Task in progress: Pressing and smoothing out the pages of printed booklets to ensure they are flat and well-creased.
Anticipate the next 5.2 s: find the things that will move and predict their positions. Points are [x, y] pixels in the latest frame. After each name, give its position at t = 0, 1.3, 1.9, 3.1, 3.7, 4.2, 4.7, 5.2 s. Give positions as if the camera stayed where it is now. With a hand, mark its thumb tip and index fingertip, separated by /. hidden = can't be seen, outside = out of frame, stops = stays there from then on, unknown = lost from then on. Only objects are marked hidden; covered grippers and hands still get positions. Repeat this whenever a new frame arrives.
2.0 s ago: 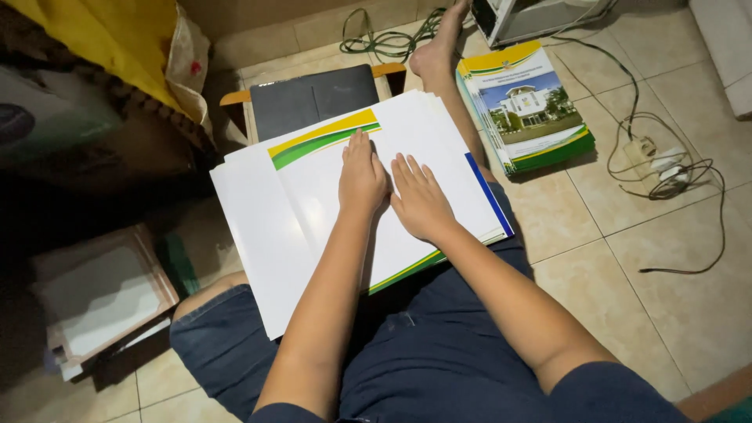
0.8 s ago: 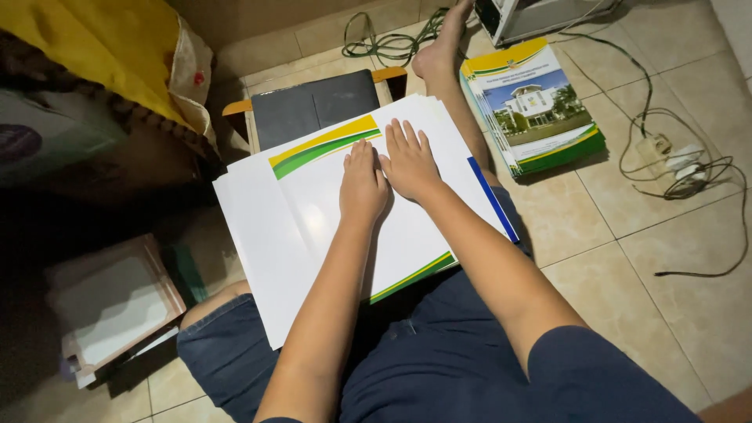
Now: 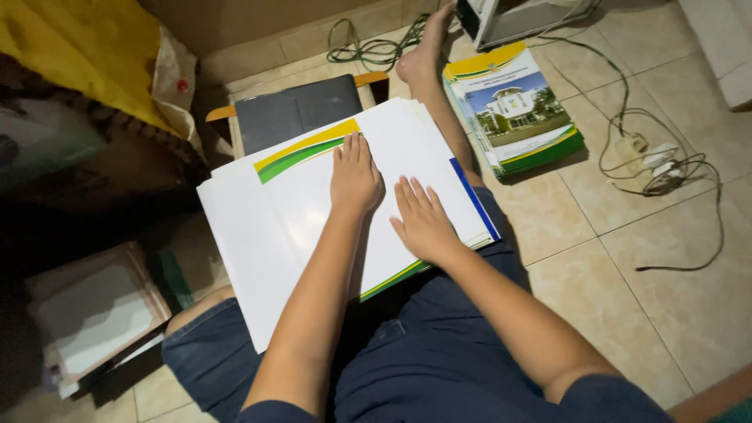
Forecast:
left hand: [372, 163]/[363, 139] [357, 177]/[349, 148] [353, 174]/[347, 145] [354, 174]/[348, 146] [355, 174]/[351, 149] [371, 146]/[362, 124] [370, 175]/[362, 153] [367, 173]/[360, 153]
right hand: [392, 219]/[398, 188] [374, 194]/[362, 165] [358, 159]/[344, 131] [382, 217]/[390, 187] [356, 160]/[360, 134] [394, 229]/[397, 199] [376, 178]/[373, 151] [375, 179]/[369, 151]

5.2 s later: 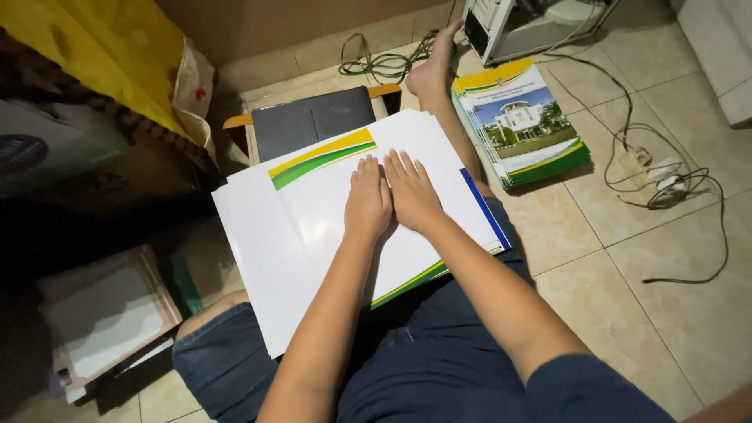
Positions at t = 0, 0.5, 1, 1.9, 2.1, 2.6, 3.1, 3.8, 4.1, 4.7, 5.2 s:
green and yellow printed booklet with building photo: [354, 222] [354, 218] [354, 217] [355, 208] [367, 183] [379, 195] [407, 192] [539, 95] [519, 119] stops
left hand: [382, 182]/[375, 162] [389, 157]/[376, 136] [381, 210]/[378, 183] [379, 209]/[381, 184] [383, 226]/[394, 201] [411, 224]/[407, 230] [417, 239]/[425, 264] [364, 213]/[373, 211] [362, 218]/[373, 216] [375, 226]/[381, 215] [433, 356]/[440, 353]
right hand: [391, 188]/[385, 160] [417, 250]/[417, 220] [413, 225]/[420, 201] [411, 223]/[409, 225] [429, 214]/[440, 226] [441, 240]/[433, 233] [481, 243]/[474, 244] [582, 119]/[584, 130] [539, 149]/[542, 152] [527, 176]/[525, 185] [483, 220]/[491, 201]

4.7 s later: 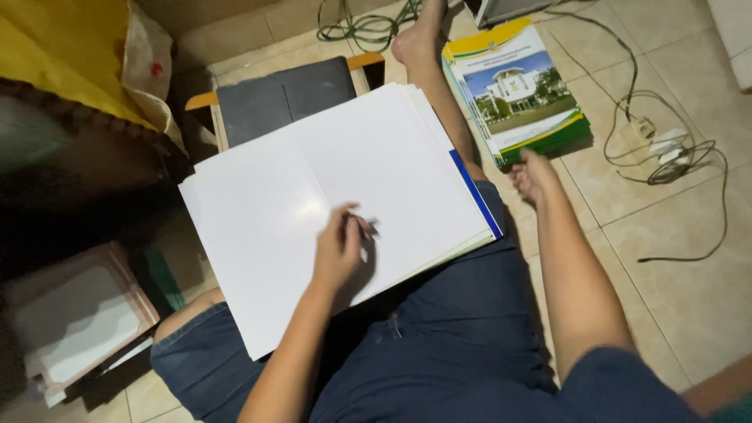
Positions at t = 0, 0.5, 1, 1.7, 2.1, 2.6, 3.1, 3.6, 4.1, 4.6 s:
green and yellow printed booklet with white inside: [331, 211] [331, 211] [335, 217] [331, 216] [330, 215] [336, 218] [345, 216] [381, 193] [327, 226] [335, 220]
left hand: [357, 220]/[364, 207] [421, 357]/[429, 356] [384, 248]/[379, 258] [367, 221]/[370, 237] [369, 220]/[372, 233] [376, 224]/[379, 237] [378, 230]/[378, 242] [348, 228]/[355, 241] [244, 224]/[269, 208] [284, 219]/[243, 189]
right hand: [522, 153]/[520, 162] [475, 208]/[483, 186] [439, 217]/[473, 192] [462, 200]/[471, 183] [478, 196]/[475, 167] [475, 207]/[482, 189] [491, 205]/[495, 206] [528, 169]/[530, 193] [404, 247]/[406, 212] [390, 251]/[393, 210]

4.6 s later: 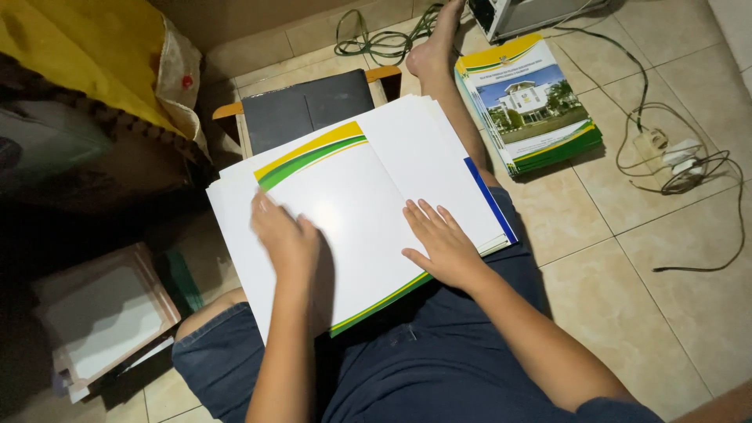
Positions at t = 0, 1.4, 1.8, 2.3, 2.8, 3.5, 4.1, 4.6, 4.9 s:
left hand: [299, 219]/[262, 190] [374, 173]/[366, 153] [374, 173]/[367, 155] [377, 174]/[367, 155] [378, 173]/[367, 155] [375, 173]/[361, 153] stops
right hand: [400, 251]/[403, 212] [383, 210]/[386, 177] [380, 185]/[371, 156] [384, 193]/[375, 160] [383, 199]/[380, 169] [385, 189]/[367, 160] [388, 190]/[369, 160] [381, 195]/[365, 167] [367, 178]/[354, 149]

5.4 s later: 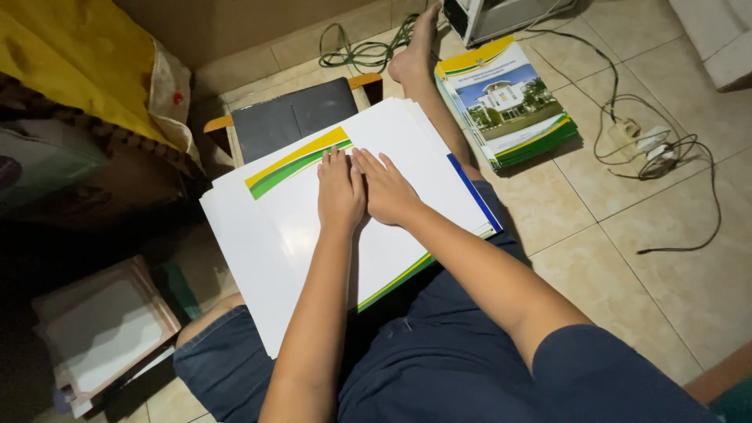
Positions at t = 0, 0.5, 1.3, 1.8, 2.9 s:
right hand: [367, 189]/[351, 163] [358, 184]/[346, 154] [358, 189]/[348, 159] [355, 169]/[342, 141] [357, 164]/[349, 134]

